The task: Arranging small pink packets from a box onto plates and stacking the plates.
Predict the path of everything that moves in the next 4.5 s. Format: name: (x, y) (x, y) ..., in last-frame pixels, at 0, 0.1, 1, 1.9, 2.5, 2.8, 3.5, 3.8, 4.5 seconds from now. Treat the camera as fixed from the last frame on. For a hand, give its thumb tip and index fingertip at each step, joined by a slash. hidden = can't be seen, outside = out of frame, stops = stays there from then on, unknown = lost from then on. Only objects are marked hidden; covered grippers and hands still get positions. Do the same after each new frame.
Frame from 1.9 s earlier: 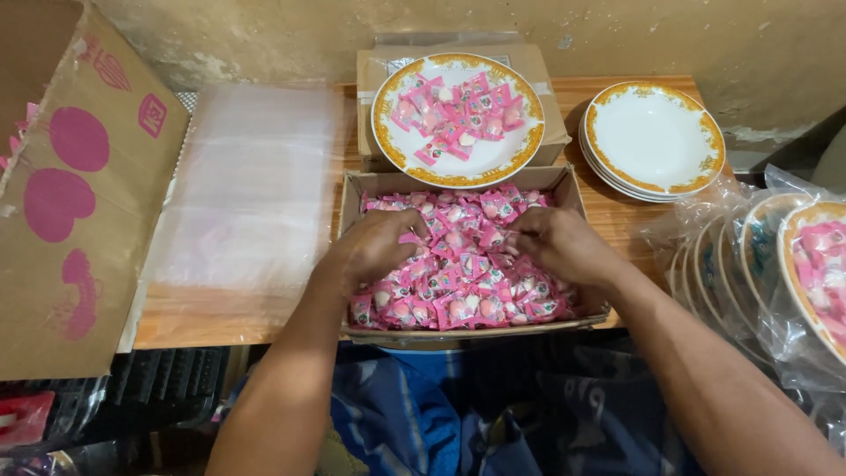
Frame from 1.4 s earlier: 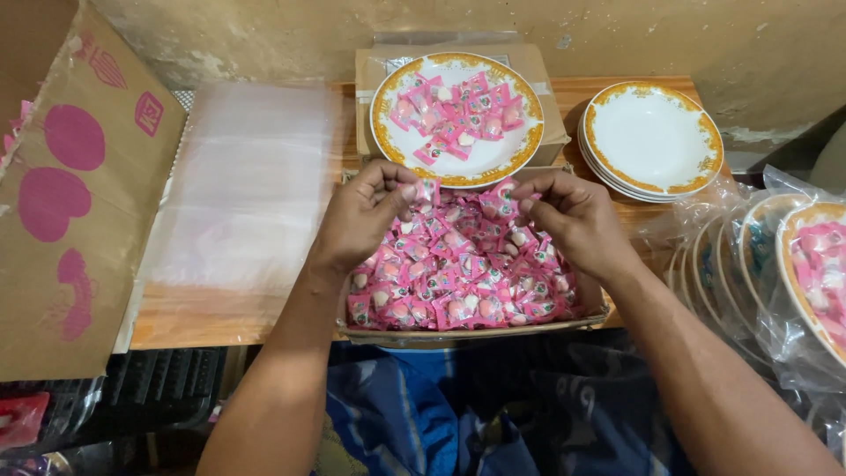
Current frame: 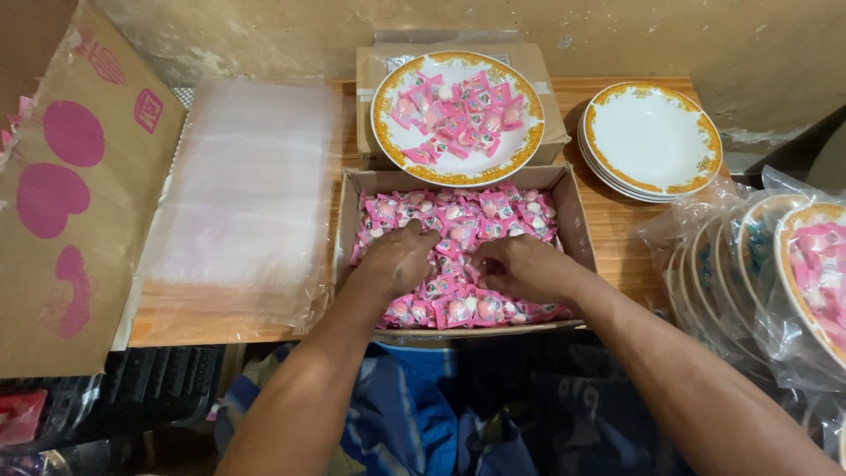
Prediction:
small pink packet: hidden hidden hidden hidden hidden hidden (526, 147) (499, 142) (499, 142)
left hand: (427, 266)/(434, 245) (424, 260)/(433, 248) (409, 182)/(405, 164) (425, 236)/(425, 232) (404, 263)/(421, 256) (404, 228)/(420, 216) (396, 153)/(394, 135) (385, 149)/(387, 143) (431, 268)/(440, 261)
right hand: (491, 285)/(483, 273) (489, 284)/(484, 277) (511, 202)/(519, 187) (521, 228)/(516, 217) (506, 267)/(492, 260) (508, 241)/(500, 216) (535, 174)/(538, 139) (532, 188)/(526, 175) (509, 287)/(488, 272)

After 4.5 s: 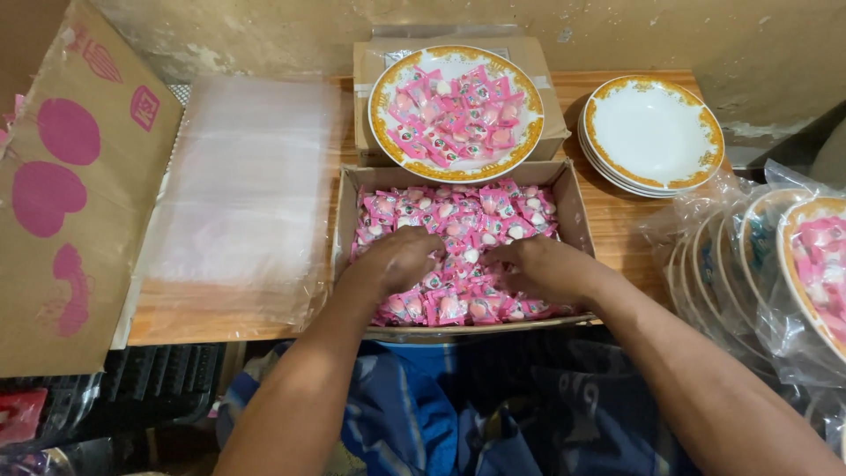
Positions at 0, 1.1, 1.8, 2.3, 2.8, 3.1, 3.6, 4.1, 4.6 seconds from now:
small pink packet: hidden hidden hidden hidden hidden (422, 209) (435, 152) hidden hidden
left hand: (432, 265)/(441, 257) (416, 179)/(417, 153) (427, 284)/(427, 259) (426, 273)/(434, 266) (418, 226)/(423, 221) (411, 202)/(418, 191) (406, 175)/(417, 148) (418, 207)/(429, 203) (444, 265)/(461, 244)
right hand: (509, 283)/(488, 268) (526, 192)/(521, 158) (514, 260)/(501, 231) (504, 275)/(489, 263) (526, 287)/(514, 270) (530, 253)/(520, 239) (534, 193)/(520, 150) (530, 212)/(524, 206) (497, 276)/(483, 254)

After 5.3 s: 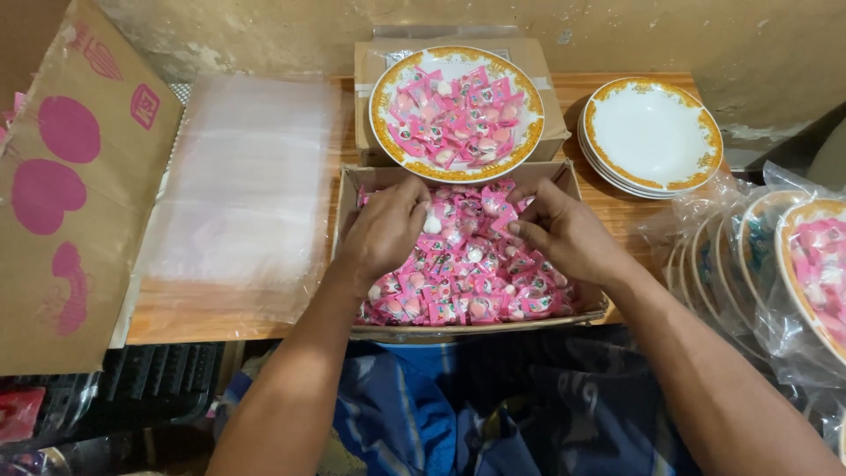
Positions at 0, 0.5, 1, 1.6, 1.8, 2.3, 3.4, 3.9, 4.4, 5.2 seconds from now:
small pink packet: (432, 222) (433, 160) hidden hidden hidden hidden hidden hidden hidden hidden
left hand: (424, 212)/(425, 209) (401, 181)/(416, 157) (421, 202)/(426, 194) (418, 262)/(430, 255) (409, 251)/(416, 241) (404, 217)/(414, 189) (427, 258)/(424, 241) (433, 271)/(434, 274) (425, 233)/(433, 221) (419, 186)/(424, 149)
right hand: (515, 232)/(510, 206) (520, 211)/(505, 168) (506, 208)/(498, 206) (497, 276)/(489, 269) (504, 278)/(499, 271) (516, 224)/(513, 211) (522, 267)/(512, 236) (508, 285)/(494, 277) (521, 245)/(519, 228) (535, 180)/(528, 149)

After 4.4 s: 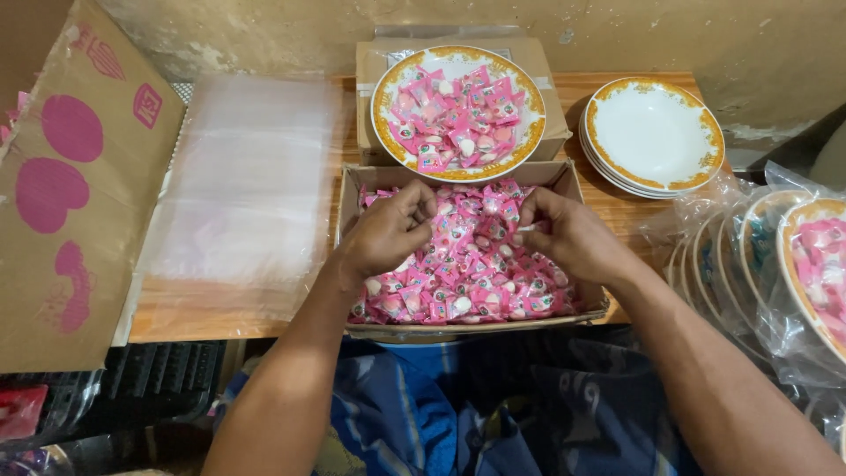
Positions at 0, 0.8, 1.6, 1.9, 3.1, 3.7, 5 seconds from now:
left hand: (426, 231)/(434, 220) (421, 184)/(425, 147) (431, 281)/(442, 244) (438, 271)/(444, 269) (433, 287)/(436, 263) (412, 214)/(432, 217) (401, 137)/(405, 119)
right hand: (521, 243)/(520, 226) (536, 178)/(528, 147) (501, 286)/(485, 252) (504, 281)/(488, 268) (528, 232)/(527, 226) (542, 195)/(536, 190) (449, 201)/(447, 144)

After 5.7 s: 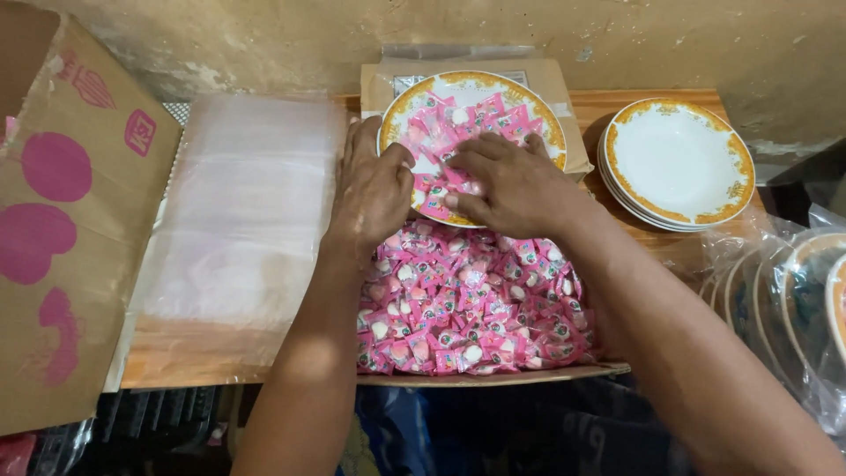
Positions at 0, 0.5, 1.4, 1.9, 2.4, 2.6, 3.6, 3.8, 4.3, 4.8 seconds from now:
small pink packet: hidden hidden hidden hidden hidden hidden (435, 263) (427, 234) hidden hidden
small pink packet: hidden hidden hidden hidden hidden hidden (517, 271) (523, 250) hidden hidden
left hand: (401, 170)/(409, 168) (408, 171)/(420, 134) (411, 172)/(422, 138) (437, 199)/(439, 197) (423, 237)/(415, 243) (439, 319)/(433, 297) (429, 270)/(433, 250) (426, 243)/(423, 222) (427, 212)/(428, 197) (441, 253)/(437, 252)
right hand: (448, 196)/(453, 166) (459, 240)/(453, 187) (426, 202)/(425, 178) (471, 205)/(469, 195) (549, 291)/(556, 283) (527, 337)/(524, 299) (531, 284)/(522, 256) (538, 264)/(542, 243) (540, 242)/(537, 205) (542, 294)/(532, 277)

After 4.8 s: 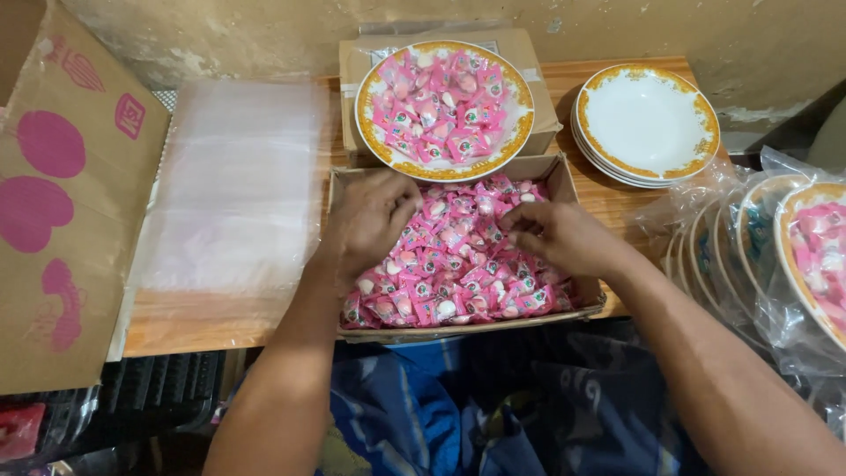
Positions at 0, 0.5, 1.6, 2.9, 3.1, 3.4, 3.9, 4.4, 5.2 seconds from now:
small pink packet: hidden hidden hidden hidden hidden (417, 237) (419, 186) hidden hidden
left hand: (419, 205)/(415, 205) (431, 262)/(431, 262) (401, 189)/(419, 150) (413, 274)/(426, 258) (407, 252)/(421, 229) (412, 240)/(428, 223) (406, 195)/(419, 178) (407, 212)/(411, 212) (406, 232)/(418, 225)
right hand: (515, 242)/(506, 229) (488, 276)/(480, 271) (511, 220)/(499, 200) (526, 279)/(521, 278) (521, 254)/(513, 249) (512, 220)/(503, 216) (515, 207)/(501, 177) (513, 263)/(499, 246) (502, 274)/(483, 257)

